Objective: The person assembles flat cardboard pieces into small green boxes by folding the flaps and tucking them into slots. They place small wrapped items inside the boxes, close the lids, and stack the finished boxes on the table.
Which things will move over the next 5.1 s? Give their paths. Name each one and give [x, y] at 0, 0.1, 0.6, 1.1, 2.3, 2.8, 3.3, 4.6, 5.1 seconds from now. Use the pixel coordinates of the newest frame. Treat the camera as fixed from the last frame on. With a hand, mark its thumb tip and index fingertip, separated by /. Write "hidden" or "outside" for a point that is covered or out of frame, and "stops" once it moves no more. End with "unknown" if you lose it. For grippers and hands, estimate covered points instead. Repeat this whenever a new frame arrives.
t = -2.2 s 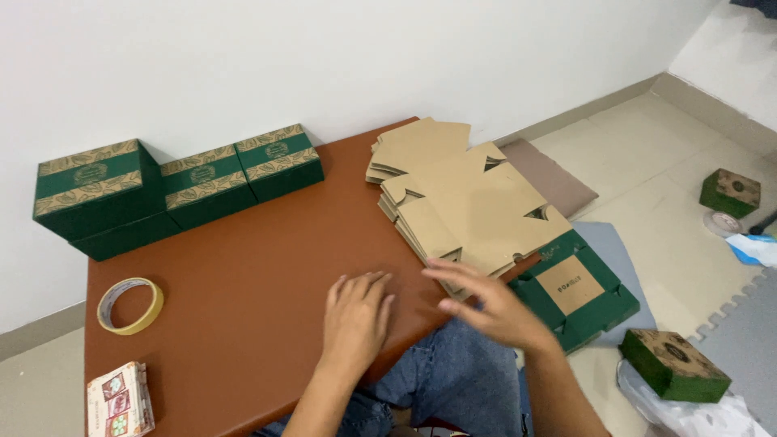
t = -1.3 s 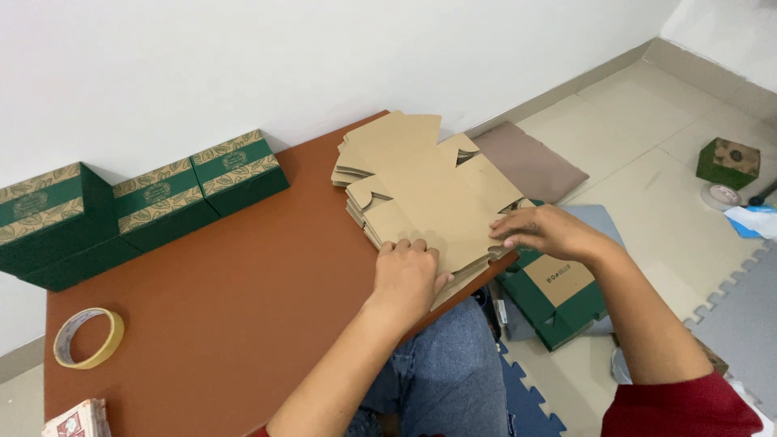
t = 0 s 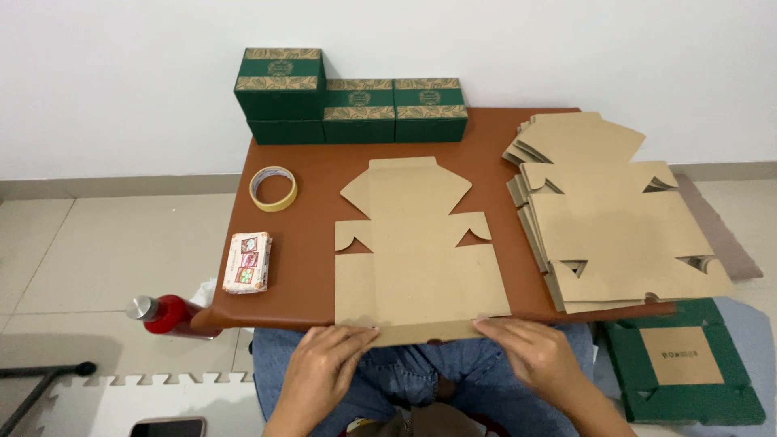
green and brown cardboard box blank: [419, 252] [408, 249] [405, 239] [404, 233] [414, 258] [413, 242] stops
left hand: [363, 348]/[379, 328] [365, 325]/[368, 320] [359, 291]/[362, 276] [343, 287]/[343, 259] [318, 343]/[355, 316] [340, 250]/[331, 250] [345, 258]/[351, 245] [342, 269]/[344, 245] [363, 279]/[345, 244]
right hand: [499, 336]/[477, 323] [488, 319]/[475, 296] [470, 284]/[456, 267] [335, 331]/[362, 272] [505, 335]/[482, 312] [492, 244]/[495, 241] [469, 250]/[447, 228] [420, 312]/[435, 271] [389, 290]/[376, 272]

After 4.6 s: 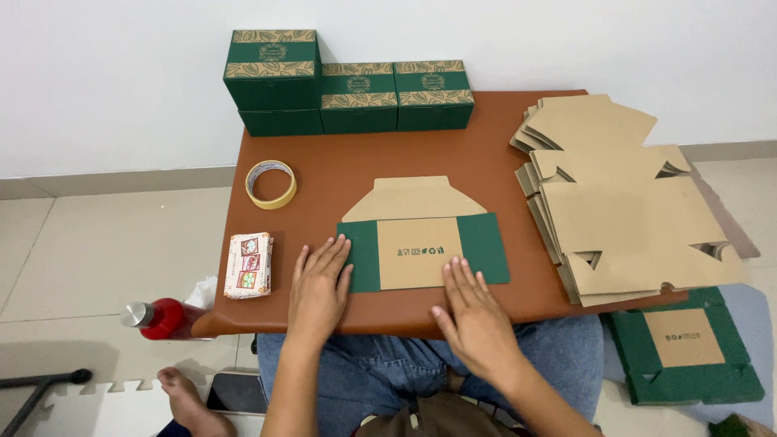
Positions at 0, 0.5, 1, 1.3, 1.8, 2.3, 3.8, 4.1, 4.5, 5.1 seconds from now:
green and brown cardboard box blank: [420, 243] [420, 240] [411, 260] [419, 266] [417, 264] [417, 265] [437, 261] [404, 265] [394, 268] [402, 271]
left hand: [349, 267]/[350, 242] [372, 277]/[351, 240] [397, 258]/[384, 227] [426, 268]/[406, 221] [428, 270]/[405, 225] [428, 268]/[405, 227] [368, 290]/[378, 262] [369, 299]/[361, 256] [368, 301]/[349, 250] [369, 304]/[351, 258]
right hand: [433, 309]/[446, 265] [399, 287]/[384, 268] [438, 305]/[446, 272] [468, 308]/[495, 264] [463, 313]/[465, 275] [442, 231]/[450, 210] [528, 260]/[535, 229] [441, 302]/[453, 231] [418, 311]/[422, 259] [405, 191]/[415, 162]

